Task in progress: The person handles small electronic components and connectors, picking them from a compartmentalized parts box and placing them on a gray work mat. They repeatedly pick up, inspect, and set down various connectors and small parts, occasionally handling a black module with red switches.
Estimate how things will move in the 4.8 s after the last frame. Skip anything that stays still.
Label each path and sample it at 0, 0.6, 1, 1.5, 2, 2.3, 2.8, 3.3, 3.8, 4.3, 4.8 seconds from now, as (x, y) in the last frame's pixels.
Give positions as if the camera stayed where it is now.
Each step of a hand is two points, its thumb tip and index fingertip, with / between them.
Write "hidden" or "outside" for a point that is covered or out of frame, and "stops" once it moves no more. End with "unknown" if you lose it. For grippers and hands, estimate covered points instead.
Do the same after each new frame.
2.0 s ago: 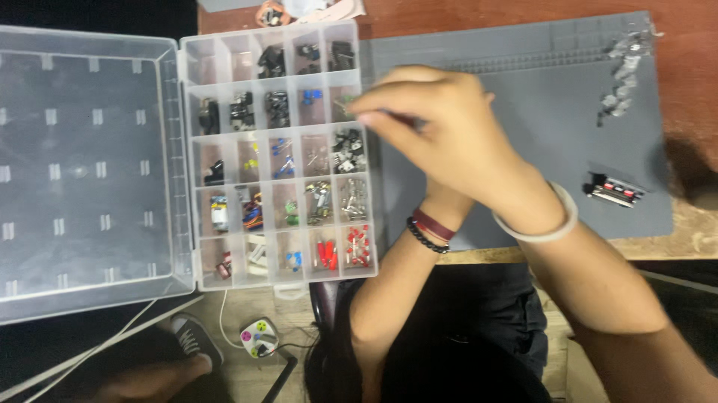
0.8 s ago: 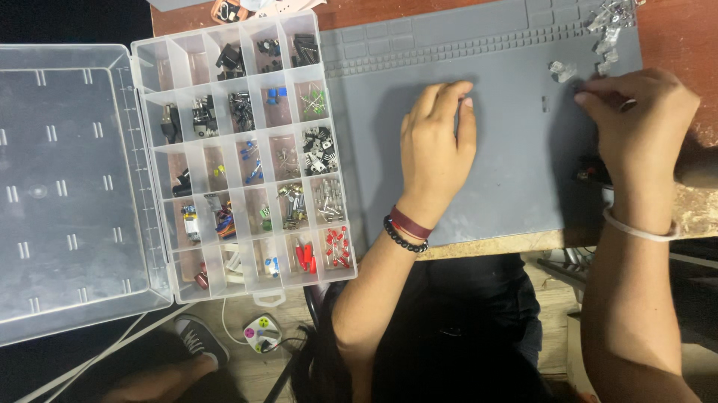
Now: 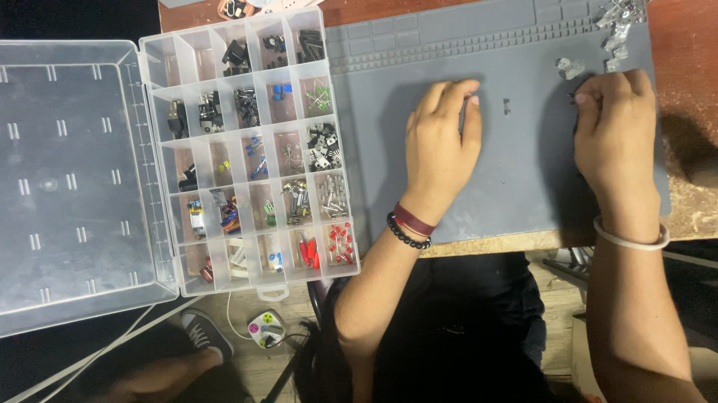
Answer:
tiny black component with leads: (573, 97) (496, 100) (453, 89) (473, 82) (454, 84) (452, 85) hidden hidden hidden hidden hidden
left hand: (471, 109)/(478, 94) (484, 112)/(492, 101) (445, 94)/(452, 99) (468, 97)/(473, 92) (448, 98)/(455, 100) (440, 96)/(451, 103) (458, 117)/(455, 113) (460, 125)/(453, 112) (443, 99)/(458, 96) (448, 98)/(458, 95) (454, 99)/(463, 96)
right hand: (592, 106)/(587, 100) (508, 109)/(505, 117) (460, 97)/(457, 91) (483, 79)/(481, 97) (464, 92)/(464, 88) (464, 86)/(466, 89) (274, 118)/(272, 122) (275, 47)/(281, 52) (521, 108)/(528, 96) (575, 119)/(581, 105) (569, 119)/(567, 107)

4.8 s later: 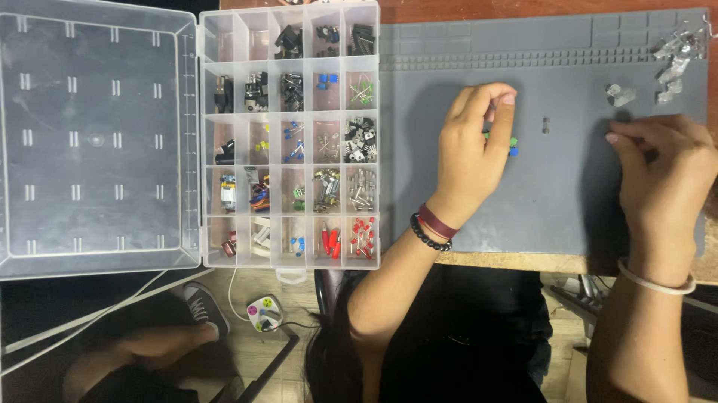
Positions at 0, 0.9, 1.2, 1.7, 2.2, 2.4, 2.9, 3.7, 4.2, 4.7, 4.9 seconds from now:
tiny black component with leads: hidden (574, 106) (545, 108) (535, 112) (523, 110) hidden hidden hidden hidden hidden hidden
tiny black component with leads: (661, 119) (661, 119) (661, 119) (661, 119) (661, 119) (661, 119) (661, 119) (661, 119) (602, 109) (534, 99) (520, 97)
left hand: (507, 108)/(514, 107) (542, 124)/(547, 101) (531, 125)/(540, 110) (531, 127)/(523, 135) (515, 119)/(514, 132) (522, 129)/(509, 135) (539, 151)/(540, 137) (539, 128)/(523, 143) (533, 121)/(524, 134) (524, 112)/(537, 88) (511, 107)/(519, 97)
right hand: (615, 145)/(615, 133) (582, 104)/(583, 111) (554, 115)/(557, 117) (551, 113)/(545, 128) (538, 110)/(543, 112) (536, 67)/(539, 75) (279, 99)/(283, 99) (689, 87)/(692, 81) (659, 136)/(662, 130) (545, 104)/(539, 106) (530, 95)/(525, 110)

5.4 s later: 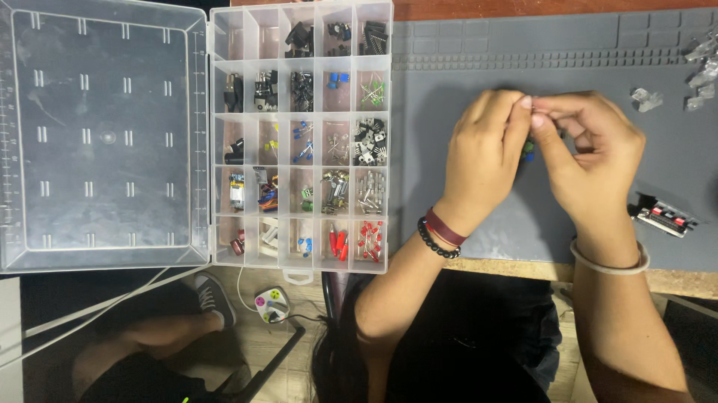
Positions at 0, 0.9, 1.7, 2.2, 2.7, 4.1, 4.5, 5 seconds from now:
black speaker terminal with red tabs: (668, 214) (668, 214) (653, 212) (645, 211) (516, 88) (535, 82) stops
black and silver D-sub connector: (661, 225) (661, 225) (661, 225) (595, 167) (522, 102) (541, 98) hidden hidden
left hand: (525, 113)/(526, 119) (526, 125)/(516, 140) (536, 131)/(532, 134) (533, 130)/(531, 132) (488, 110)/(488, 92) (520, 105)/(523, 85) (512, 103)/(515, 82) (518, 101)/(520, 79)
right hand: (538, 116)/(539, 111) (293, 100)/(284, 98) (639, 186)/(643, 175) (622, 218)/(644, 197) (497, 106)/(503, 74) (560, 84)/(548, 75) (543, 95)/(541, 68) (545, 94)/(546, 70)

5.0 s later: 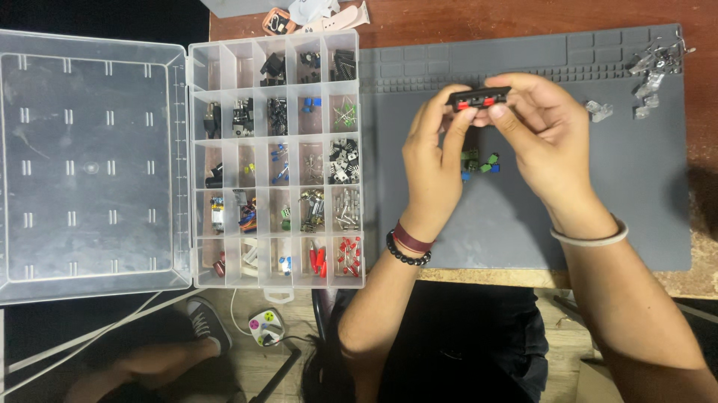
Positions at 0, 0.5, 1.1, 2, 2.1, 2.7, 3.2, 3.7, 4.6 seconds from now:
black speaker terminal with red tabs: (479, 98) (480, 102) (484, 95) (492, 103) (479, 101) (465, 114) (469, 116) (471, 115) (477, 114)
left hand: (469, 118)/(470, 99) (471, 119)/(469, 92) (466, 116)/(468, 85) (477, 122)/(485, 97) (465, 118)/(467, 91) (458, 111)/(468, 89) (463, 114)/(475, 93) (466, 114)/(474, 94) (469, 117)/(464, 89)
right hand: (493, 112)/(492, 90) (488, 120)/(496, 95) (490, 111)/(499, 83) (513, 102)/(506, 93) (500, 110)/(493, 98) (469, 148)/(467, 125) (469, 139)/(469, 127) (477, 125)/(476, 118) (478, 136)/(477, 113)

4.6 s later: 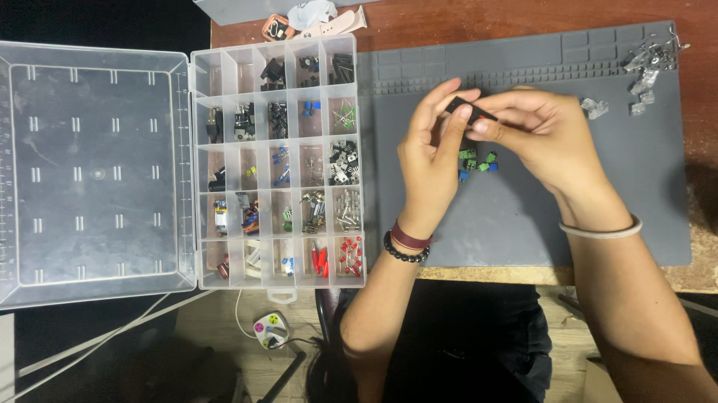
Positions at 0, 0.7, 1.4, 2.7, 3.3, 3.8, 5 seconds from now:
black speaker terminal with red tabs: (472, 113) (495, 104) (494, 100) (498, 102) (497, 106) (501, 94) (275, 65)
left hand: (465, 116)/(459, 89) (482, 124)/(476, 105) (493, 129)/(487, 104) (498, 132)/(500, 114) (502, 141)/(496, 118) (494, 135)/(484, 105) (460, 146)/(457, 115)
right hand: (474, 135)/(473, 112) (500, 114)/(504, 100) (509, 97)/(507, 79) (509, 97)/(502, 74) (496, 103)/(506, 82) (510, 86)/(523, 70) unknown

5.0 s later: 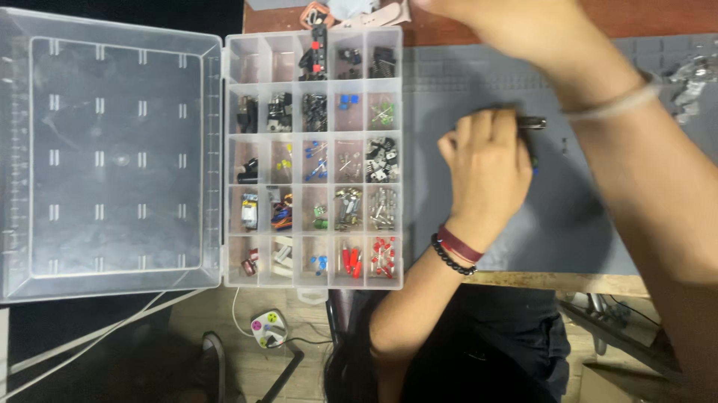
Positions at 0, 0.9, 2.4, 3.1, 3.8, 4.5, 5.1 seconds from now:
black and silver D-sub connector: (527, 122) (557, 108) (558, 113) (560, 105) (560, 112) (562, 115) (410, 32)
left hand: (516, 148)/(517, 116) (553, 125)/(547, 103) (555, 129)/(548, 107) (534, 116)/(538, 96) (550, 125)/(551, 98) (540, 121)/(546, 118) (590, 190)/(584, 197)

